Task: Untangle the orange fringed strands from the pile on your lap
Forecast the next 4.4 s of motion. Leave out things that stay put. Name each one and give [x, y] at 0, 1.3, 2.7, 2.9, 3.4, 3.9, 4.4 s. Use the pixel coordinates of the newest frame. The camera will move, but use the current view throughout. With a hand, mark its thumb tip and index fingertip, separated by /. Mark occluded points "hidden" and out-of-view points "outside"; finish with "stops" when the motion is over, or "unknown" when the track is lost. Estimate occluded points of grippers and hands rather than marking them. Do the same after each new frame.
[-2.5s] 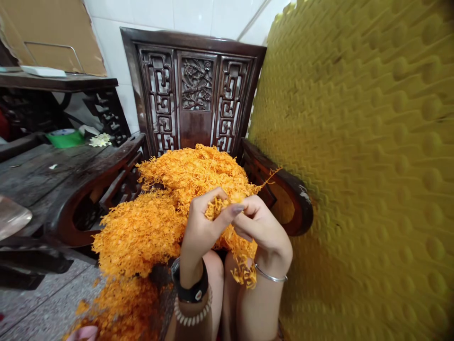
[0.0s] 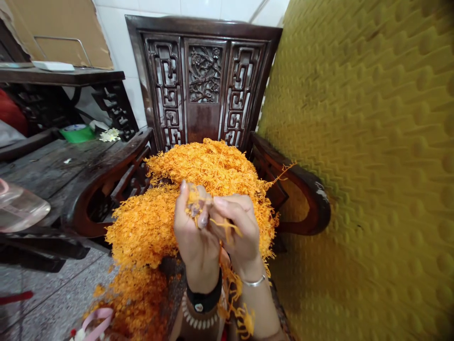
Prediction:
orange fringed strand: [223, 251] [291, 212] [283, 174] [348, 179] hidden hidden hidden
orange fringed strand: hidden hidden hidden hidden [228, 145] [247, 165] [261, 170]
right hand: [229, 195]/[244, 229] [354, 187]/[347, 205] [271, 175]/[266, 182] [329, 183]/[324, 179] [452, 243]/[447, 221] [250, 173]/[240, 168] [265, 173]/[264, 192]

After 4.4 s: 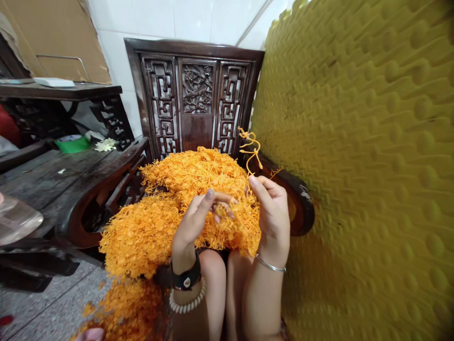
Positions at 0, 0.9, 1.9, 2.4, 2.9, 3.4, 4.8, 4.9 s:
orange fringed strand: [247, 175] [215, 212] [217, 219] [212, 216] [254, 217] [278, 212] [231, 212] [237, 214]
left hand: [210, 189]/[233, 199] [216, 196]/[219, 191] [217, 189]/[225, 198] [204, 184]/[205, 201] [195, 179]/[204, 198] [186, 181]/[196, 190] [224, 193]/[221, 182] [221, 194]/[217, 184]
right hand: [250, 178]/[250, 195] [292, 227]/[266, 226] [230, 199]/[226, 169] [222, 192]/[228, 201] [236, 177]/[239, 196] [275, 174]/[269, 188] [233, 180]/[242, 199] [238, 178]/[245, 198]

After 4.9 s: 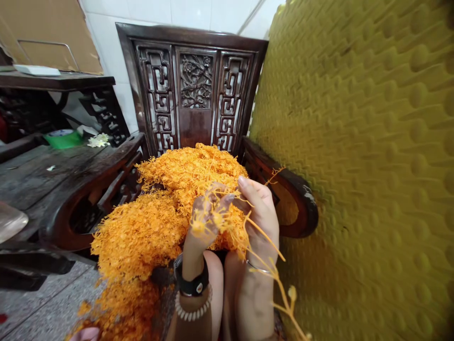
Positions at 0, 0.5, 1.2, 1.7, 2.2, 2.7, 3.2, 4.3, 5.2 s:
orange fringed strand: [238, 218] [275, 239] [285, 253] [271, 245] [268, 247] [281, 246] [287, 226] [281, 228] [328, 229]
left hand: [220, 195]/[216, 183] [243, 230]/[234, 242] [133, 208]/[143, 204] [174, 197]/[179, 228] [219, 190]/[230, 202] [258, 219]/[231, 243] [198, 196]/[207, 191] [172, 236]/[187, 225] [200, 320]/[188, 338]
right hand: [239, 179]/[247, 201] [296, 176]/[297, 212] [319, 186]/[318, 227] [306, 186]/[307, 223] [295, 184]/[301, 221] [319, 187]/[319, 227] [355, 192]/[334, 214] [308, 175]/[299, 196] [453, 234]/[382, 247]

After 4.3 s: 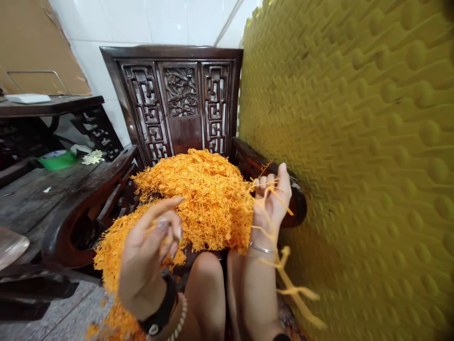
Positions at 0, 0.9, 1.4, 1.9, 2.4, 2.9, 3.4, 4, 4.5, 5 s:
orange fringed strand: [270, 218] [307, 213] [291, 327] hidden hidden hidden hidden hidden hidden hidden
orange fringed strand: hidden hidden hidden hidden hidden hidden hidden [385, 222] [278, 204] [268, 194]
left hand: [167, 235]/[180, 224] [201, 309]/[192, 330] [111, 246]/[114, 256] [133, 227]/[126, 213] [200, 224]/[178, 202] [208, 221]/[185, 203] [205, 217]/[189, 201] [211, 207]/[196, 190] [220, 178]/[248, 174] [236, 162]/[249, 157]
right hand: [286, 167]/[281, 187] [398, 201]/[349, 221] [325, 314]/outside outside [213, 224]/[206, 208] [222, 207]/[218, 204] [210, 200]/[213, 212] [441, 218]/[422, 269] [299, 220]/[285, 231] [252, 199]/[245, 195]

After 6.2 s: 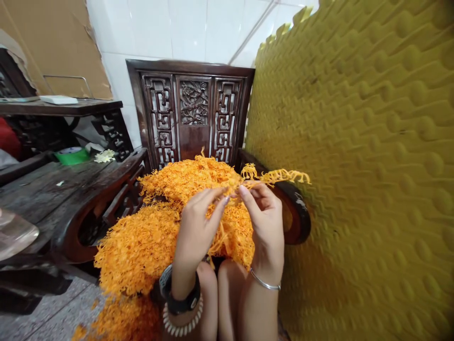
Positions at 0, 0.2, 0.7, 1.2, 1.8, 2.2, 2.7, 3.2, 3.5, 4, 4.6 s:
orange fringed strand: [252, 180] [260, 179] [283, 202] [258, 194] [265, 205] [255, 204] [250, 208] [236, 208] [240, 207] [252, 206] [228, 198]
left hand: [227, 200]/[231, 189] [251, 216]/[251, 222] [275, 230]/[277, 230] [224, 189]/[230, 194] [200, 193]/[206, 183] [238, 198]/[234, 221] [217, 183]/[217, 213] [200, 190]/[198, 210] [176, 183]/[179, 212] [182, 184]/[189, 198] [232, 200]/[219, 206]
right hand: [239, 187]/[240, 190] [247, 186]/[250, 191] [289, 190]/[281, 201] [260, 188]/[253, 202] [245, 197]/[259, 220] [237, 198]/[249, 219] [254, 190]/[254, 213] [254, 183]/[246, 210] [251, 180]/[246, 205] [231, 191]/[226, 203] [223, 208]/[229, 217]

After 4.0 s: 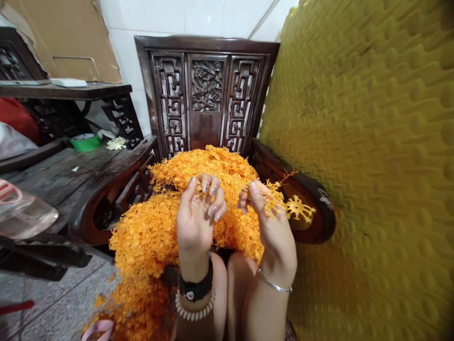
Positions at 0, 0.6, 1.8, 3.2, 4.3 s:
orange fringed strand: [277, 204] [247, 193] [281, 215] [267, 236] [263, 241]
left hand: [198, 176]/[205, 192] [253, 196]/[236, 201] [221, 186]/[219, 189] [198, 215]/[192, 176] [261, 192]/[248, 222]
right hand: [251, 185]/[245, 198] [240, 203]/[247, 213] [286, 191]/[284, 214] [283, 202]/[262, 228] [306, 212]/[298, 246]

